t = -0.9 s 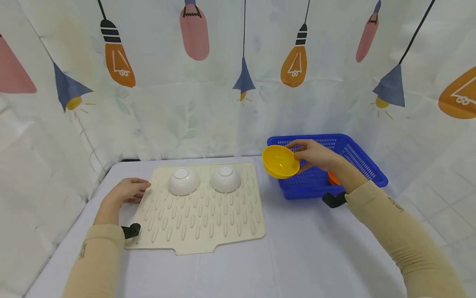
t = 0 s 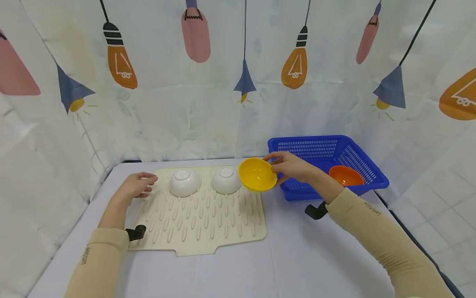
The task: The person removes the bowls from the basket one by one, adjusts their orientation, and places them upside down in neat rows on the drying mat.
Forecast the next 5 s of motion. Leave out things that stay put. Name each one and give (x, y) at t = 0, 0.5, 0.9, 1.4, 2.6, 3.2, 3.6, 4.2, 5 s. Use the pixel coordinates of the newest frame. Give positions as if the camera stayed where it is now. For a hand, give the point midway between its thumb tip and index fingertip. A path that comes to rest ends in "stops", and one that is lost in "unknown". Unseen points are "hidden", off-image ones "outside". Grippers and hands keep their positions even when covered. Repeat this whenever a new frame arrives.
yellow bowl: (257, 175) (246, 182) (243, 185) (240, 186) (230, 193) stops
left hand: (144, 177) (149, 173) (155, 174) (168, 176) (206, 186) (206, 187) (205, 186) (204, 186) (210, 193)
right hand: (259, 168) (248, 174) (245, 177) (243, 178) (232, 185) stops

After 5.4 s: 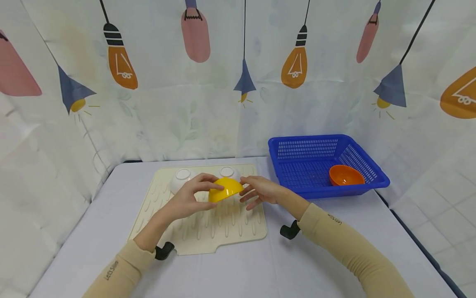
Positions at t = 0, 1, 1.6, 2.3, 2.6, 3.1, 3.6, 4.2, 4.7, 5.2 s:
left hand: (211, 200) (216, 208) (217, 210) (217, 211) (218, 209) (219, 209) (220, 210) (220, 210) (222, 203) (223, 198)

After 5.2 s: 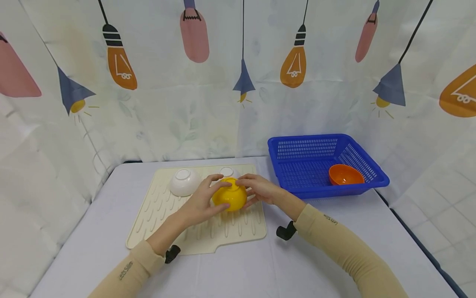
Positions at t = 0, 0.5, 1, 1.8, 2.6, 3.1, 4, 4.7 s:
yellow bowl: (230, 195) (230, 194) (229, 194) (227, 193) (225, 192) (225, 192) (216, 196) (204, 203)
left hand: (222, 198) (223, 197) (222, 198) (219, 197) (217, 196) (217, 196) (207, 198) (192, 206)

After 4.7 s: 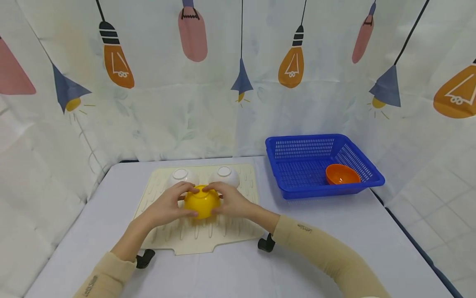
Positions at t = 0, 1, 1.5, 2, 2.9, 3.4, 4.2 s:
yellow bowl: (202, 203) (182, 209) (175, 211) stops
left hand: (190, 206) (168, 213) (162, 215) (159, 217) (162, 207) (146, 195) (136, 196)
right hand: (198, 203) (176, 210) (170, 212) (171, 210) (181, 208) (188, 207) (198, 202)

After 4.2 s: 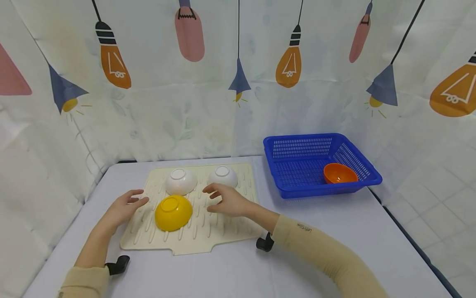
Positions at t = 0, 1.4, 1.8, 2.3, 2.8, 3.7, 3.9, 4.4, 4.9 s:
left hand: (134, 196) (126, 206) stops
right hand: (196, 202) (214, 189) (222, 184) (243, 170) (268, 161) (306, 157) (314, 158) (326, 156) (334, 150)

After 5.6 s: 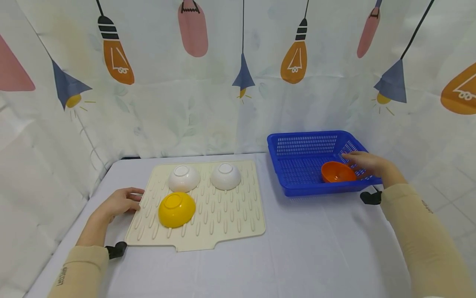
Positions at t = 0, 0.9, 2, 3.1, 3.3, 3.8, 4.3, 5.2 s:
orange bowl: (338, 172) (328, 173) (327, 172) (323, 161) (319, 159) (307, 156) (299, 157) (283, 163)
left hand: (130, 202) (130, 202) (130, 202) (131, 201) (132, 196) (133, 186) (137, 177) (153, 169)
right hand: (340, 157) (335, 169) (333, 169) (328, 155) (324, 152) (312, 148) (303, 149) (287, 155)

